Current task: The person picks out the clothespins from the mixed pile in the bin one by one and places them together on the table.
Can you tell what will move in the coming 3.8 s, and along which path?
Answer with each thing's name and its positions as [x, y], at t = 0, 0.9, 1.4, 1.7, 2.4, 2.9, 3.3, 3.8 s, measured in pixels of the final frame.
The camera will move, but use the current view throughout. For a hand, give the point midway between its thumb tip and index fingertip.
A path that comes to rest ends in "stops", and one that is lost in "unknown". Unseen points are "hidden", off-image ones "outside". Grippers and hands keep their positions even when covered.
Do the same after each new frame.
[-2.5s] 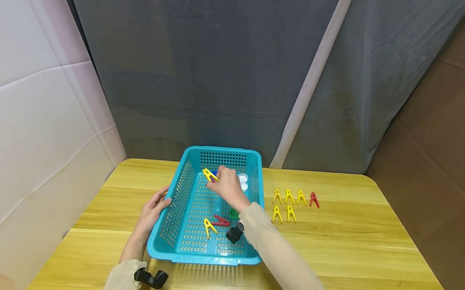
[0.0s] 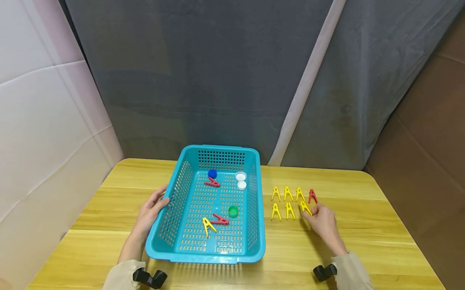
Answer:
right hand: [296, 213] [294, 217] [292, 207] [286, 193] [243, 173] [218, 174] [205, 178] [200, 175]

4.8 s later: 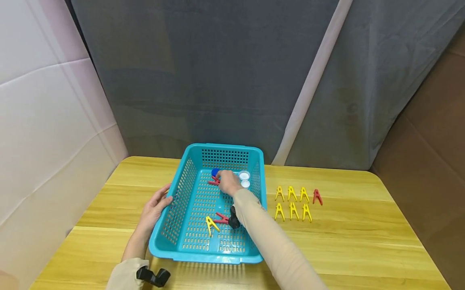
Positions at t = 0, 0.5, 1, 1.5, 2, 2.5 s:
red clothespin: [214, 182] [214, 189] [213, 191] [213, 192] [217, 186] [218, 181]
right hand: [210, 181] [210, 184] [206, 184] [204, 189] [209, 188] [209, 184]

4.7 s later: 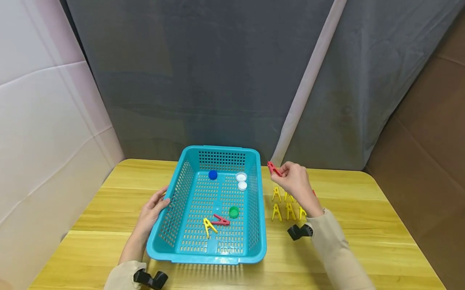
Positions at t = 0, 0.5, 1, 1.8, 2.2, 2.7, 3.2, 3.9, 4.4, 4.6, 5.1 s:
red clothespin: [274, 169] [297, 178] [312, 190] [317, 207] [316, 211] stops
right hand: [266, 175] [288, 185] [304, 196] [309, 214] [307, 217] [306, 218] [306, 213] [286, 189] [258, 175] [246, 173] [222, 176]

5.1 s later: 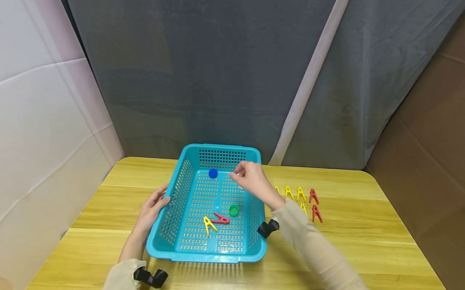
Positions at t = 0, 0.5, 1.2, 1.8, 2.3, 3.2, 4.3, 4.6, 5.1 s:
yellow clothespin: [209, 225] [209, 225] [209, 225] [208, 225] [205, 223] [201, 216] [200, 201] [201, 194] [211, 181]
right hand: [222, 174] [205, 187] [196, 209] [195, 220] [194, 219] [191, 212] [194, 207] [196, 200] [206, 188]

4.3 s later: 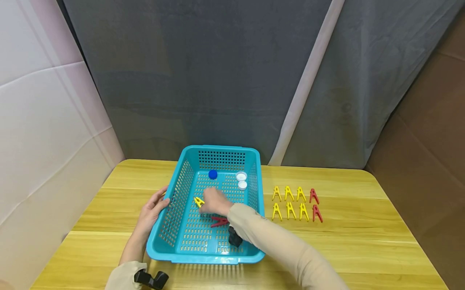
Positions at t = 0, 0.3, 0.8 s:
yellow clothespin: [200, 202] [201, 195] [210, 182]
right hand: [194, 208] [196, 201] [206, 189]

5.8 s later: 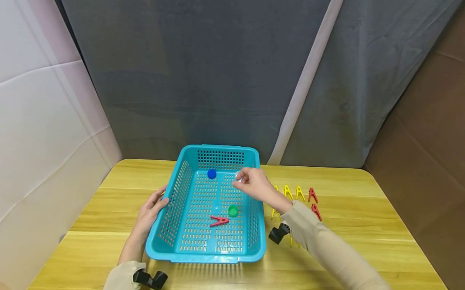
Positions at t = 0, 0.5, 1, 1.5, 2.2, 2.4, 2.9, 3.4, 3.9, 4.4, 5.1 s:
red clothespin: [220, 221] [220, 221] [220, 221] [220, 221] [214, 218] [211, 214] [212, 213] [209, 216] [203, 208] [209, 190] [232, 172]
right hand: [225, 183] [203, 199] [196, 208] [202, 218] [203, 206] [203, 202] [198, 203] [201, 208] [201, 208] [204, 193] [227, 176]

